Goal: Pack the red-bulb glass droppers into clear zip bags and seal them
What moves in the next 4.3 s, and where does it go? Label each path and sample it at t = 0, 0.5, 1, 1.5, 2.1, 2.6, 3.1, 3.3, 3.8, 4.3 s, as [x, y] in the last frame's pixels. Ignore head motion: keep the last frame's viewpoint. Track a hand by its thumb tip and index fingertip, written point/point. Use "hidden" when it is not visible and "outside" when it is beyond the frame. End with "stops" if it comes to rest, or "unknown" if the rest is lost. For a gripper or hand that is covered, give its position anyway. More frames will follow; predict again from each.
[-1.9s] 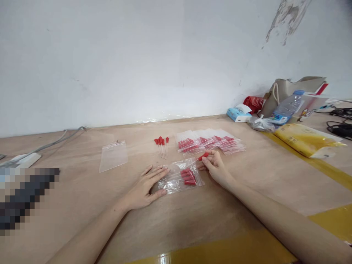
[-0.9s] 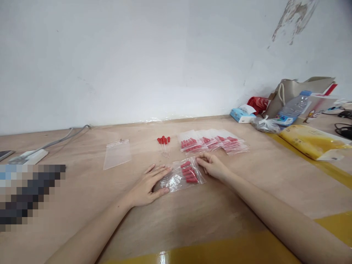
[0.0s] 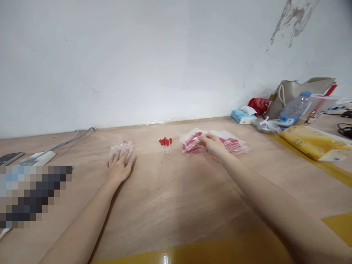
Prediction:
clear zip bag of red droppers: [192, 142] [183, 143] stops
clear zip bag: [121, 153] [134, 161] [150, 180] [172, 177] [175, 177] [175, 176] [177, 175] stops
red-bulb glass dropper: [171, 146] [171, 146] [185, 149] [200, 152] [200, 162] [187, 177] [182, 182] stops
left hand: [133, 157]/[129, 151] [138, 173]/[135, 180] [147, 195]/[153, 186] [171, 190]/[180, 186] [174, 188]/[176, 167] [173, 187]/[177, 169] [168, 189]/[174, 176] stops
right hand: [197, 137]/[202, 138] [187, 142]/[187, 141] [167, 144]/[168, 143] [196, 150]/[202, 137] [200, 159]/[206, 156] [193, 180]/[196, 174] [192, 181]/[191, 184] [198, 161]/[194, 162] [163, 144]/[167, 145] [170, 142]/[172, 139]

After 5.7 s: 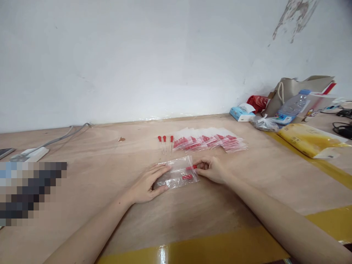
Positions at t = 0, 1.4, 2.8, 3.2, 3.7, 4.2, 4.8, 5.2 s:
red-bulb glass dropper: [188, 169] [179, 176] hidden hidden hidden hidden hidden hidden
red-bulb glass dropper: [172, 144] hidden [183, 170] [179, 172] hidden hidden hidden hidden
red-bulb glass dropper: [165, 144] [165, 144] [165, 144] [165, 144] [162, 143] [172, 136] [206, 153] [205, 156]

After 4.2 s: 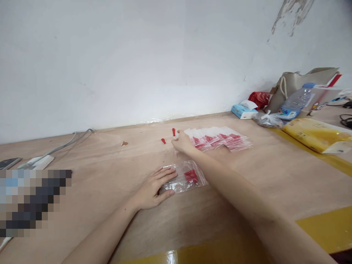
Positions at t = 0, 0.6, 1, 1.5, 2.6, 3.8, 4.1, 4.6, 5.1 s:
red-bulb glass dropper: [175, 139] [210, 154] [210, 157] [193, 166] hidden hidden hidden hidden hidden
red-bulb glass dropper: [166, 146] [166, 146] [166, 146] [166, 146] [161, 145] [199, 162] [189, 168] [183, 169] [182, 171]
right hand: [175, 141]/[175, 135] [208, 150]/[217, 146] [209, 155]/[217, 151] [199, 166]/[200, 163] [161, 146]/[160, 142] [202, 160]/[205, 158] [195, 164]/[196, 166] [193, 167]/[192, 168] [198, 168]/[191, 157]

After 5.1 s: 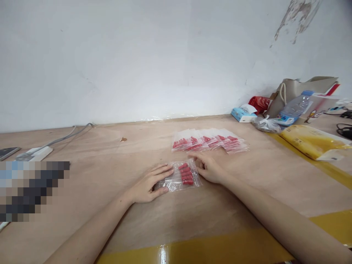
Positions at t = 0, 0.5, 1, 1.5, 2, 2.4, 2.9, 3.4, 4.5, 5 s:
clear zip bag of red droppers: [181, 141] [181, 141] [181, 141] [181, 141] [181, 141] [181, 141] [181, 141] [181, 141] [174, 156] [174, 156]
clear zip bag: [179, 176] [173, 171] [176, 167] [177, 165] [176, 165] [175, 164] [174, 164] [171, 165] [136, 151] [136, 151]
left hand: [168, 189]/[176, 172] [170, 180]/[170, 167] [171, 192]/[174, 178] [164, 182]/[169, 180] [166, 181]/[167, 182] [165, 181]/[167, 182] [163, 179]/[165, 180] [174, 182]/[174, 163] [166, 172]/[170, 167] [165, 170]/[170, 163]
right hand: [194, 167]/[188, 156] [195, 176]/[184, 174] [192, 176]/[190, 177] [192, 174]/[190, 176] [189, 174]/[189, 176] [170, 180]/[173, 181] [187, 170]/[188, 173] [183, 172]/[190, 172] [190, 166]/[184, 161] [188, 161]/[185, 161]

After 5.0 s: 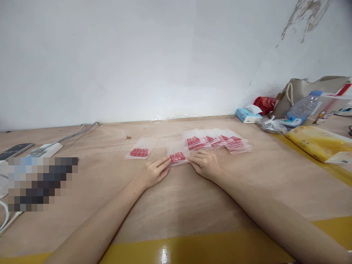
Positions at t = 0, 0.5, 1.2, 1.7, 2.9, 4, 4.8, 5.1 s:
clear zip bag of red droppers: [177, 154] [177, 155] [175, 155] [175, 155] [166, 151] [144, 144] stops
clear zip bag of red droppers: [194, 139] [194, 139] [194, 139] [194, 139] [194, 139] [177, 148] stops
left hand: [168, 168]/[172, 161] [165, 166]/[170, 165] [167, 167]/[168, 167] [166, 167]/[168, 168] [152, 160]/[162, 151] [166, 165]/[169, 155] [168, 162]/[172, 161] [169, 162]/[171, 162]
right hand: [191, 159]/[188, 160] [191, 162]/[188, 163] [181, 165]/[179, 164] [174, 165]/[174, 167] [187, 161]/[185, 156] [187, 157]/[182, 156] [191, 158]/[187, 158] [192, 157]/[189, 160]

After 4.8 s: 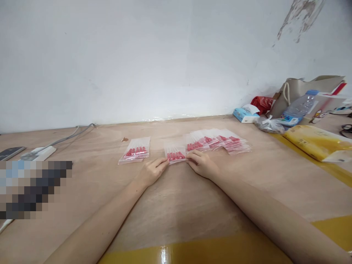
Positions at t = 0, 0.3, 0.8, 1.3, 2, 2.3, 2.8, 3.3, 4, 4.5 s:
clear zip bag of red droppers: [175, 152] [175, 153] [175, 154] [175, 154] [174, 155] [175, 155] [176, 155] [175, 154] [136, 148] [141, 147]
clear zip bag of red droppers: [194, 142] [194, 142] [194, 142] [194, 142] [194, 142] [194, 142] [194, 142] [194, 142] [193, 143] [181, 148]
left hand: [166, 164]/[170, 164] [167, 164]/[169, 164] [170, 165]/[172, 165] [169, 166]/[171, 165] [169, 165]/[172, 164] [171, 167]/[174, 166] [171, 166]/[175, 165] [167, 165]/[170, 164] [138, 152]/[133, 152] [175, 163]/[178, 154]
right hand: [189, 160]/[185, 160] [190, 159]/[188, 161] [175, 163]/[175, 164] [179, 162]/[177, 162] [180, 163]/[179, 164] [177, 164]/[177, 164] [180, 162]/[182, 165] [189, 156]/[191, 160] [192, 152]/[187, 149] [193, 155]/[188, 153]

